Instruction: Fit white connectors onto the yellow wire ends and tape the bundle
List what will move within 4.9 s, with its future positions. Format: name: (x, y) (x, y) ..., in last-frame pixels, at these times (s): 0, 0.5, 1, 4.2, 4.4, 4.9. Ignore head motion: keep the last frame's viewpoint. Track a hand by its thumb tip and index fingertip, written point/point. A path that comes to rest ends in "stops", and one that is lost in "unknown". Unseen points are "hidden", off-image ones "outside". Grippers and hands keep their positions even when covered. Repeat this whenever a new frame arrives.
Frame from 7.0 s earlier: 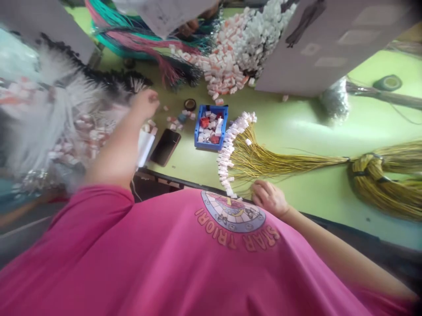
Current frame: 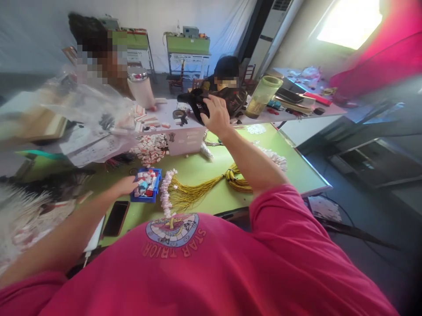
blue plastic parts bin: (146, 184) (150, 149) (154, 103) (164, 117) stops
black bag: (214, 104) (217, 115) stops
right hand: (203, 118)/(203, 99) (232, 190)/(229, 188) (235, 202)/(231, 201) (210, 194)/(209, 187) (195, 216)/(188, 198) (184, 195)/(186, 187)

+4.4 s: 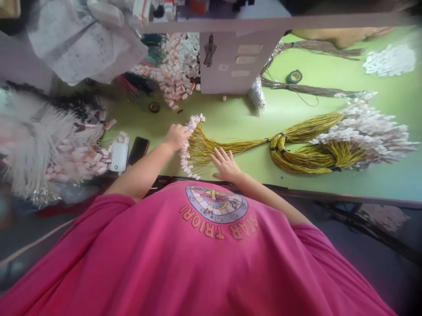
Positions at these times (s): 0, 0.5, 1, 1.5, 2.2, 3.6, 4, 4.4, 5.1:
black tape roll: (154, 107) (154, 107) (154, 107) (154, 107) (154, 107) (187, 133) (190, 163) (184, 156) (188, 160)
left hand: (189, 138)/(190, 138) (170, 147)/(173, 139) (153, 157)/(152, 150) (160, 153)/(160, 151) (207, 149)/(206, 150) (183, 131)/(186, 133) (189, 156)/(192, 158) (184, 159)/(185, 154) (188, 165)/(187, 162)
right hand: (215, 173)/(212, 153) (209, 148)/(213, 139) (211, 143)/(215, 144) (207, 158)/(212, 148) (209, 155)/(212, 150) (212, 144)/(209, 139) (194, 165)/(194, 165) (185, 164)/(192, 166) (188, 167)/(192, 169)

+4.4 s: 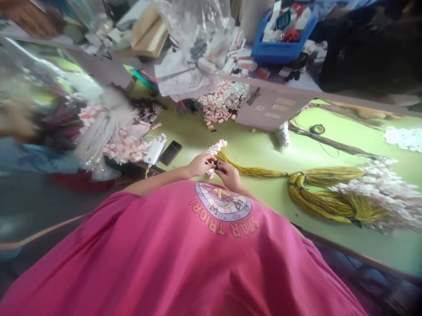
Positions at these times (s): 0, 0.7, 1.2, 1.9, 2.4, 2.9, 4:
black tape roll: (216, 163) (220, 167) (219, 169) (217, 171) (220, 165) (244, 185) (235, 164)
left hand: (215, 166)/(216, 163) (218, 171)/(217, 169) (216, 170)/(217, 172) (214, 173)/(212, 172) (216, 167)/(217, 169) (229, 171)/(235, 163) (241, 155)/(240, 157)
right hand: (214, 170)/(218, 174) (217, 173)/(219, 177) (218, 174)/(219, 178) (217, 174)/(218, 178) (221, 171)/(222, 170) (245, 173)/(244, 178) (238, 164)/(237, 162)

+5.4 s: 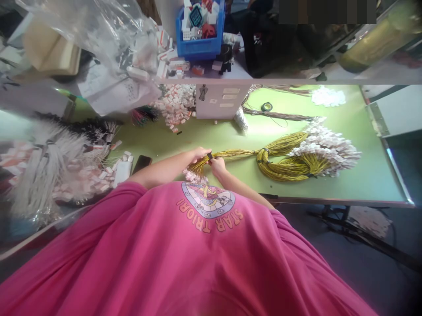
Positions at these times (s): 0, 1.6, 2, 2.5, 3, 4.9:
black tape roll: (210, 160) (217, 143) stops
right hand: (207, 159)/(208, 160) (216, 146)/(215, 143) (216, 150)/(216, 149) (216, 152)/(216, 151) (216, 153)/(216, 153) (211, 158)/(209, 157)

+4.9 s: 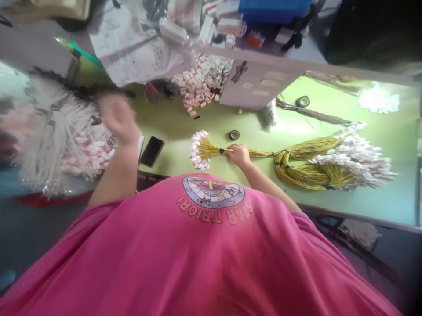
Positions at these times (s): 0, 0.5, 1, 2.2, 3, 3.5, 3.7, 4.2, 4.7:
right hand: (229, 152)/(226, 149) (204, 148)/(202, 147) (203, 146)/(202, 146) (207, 147)/(210, 151) (207, 148)/(208, 151) (208, 148)/(210, 150) (207, 148)/(210, 151) (205, 147)/(206, 150) (233, 151)/(232, 146)

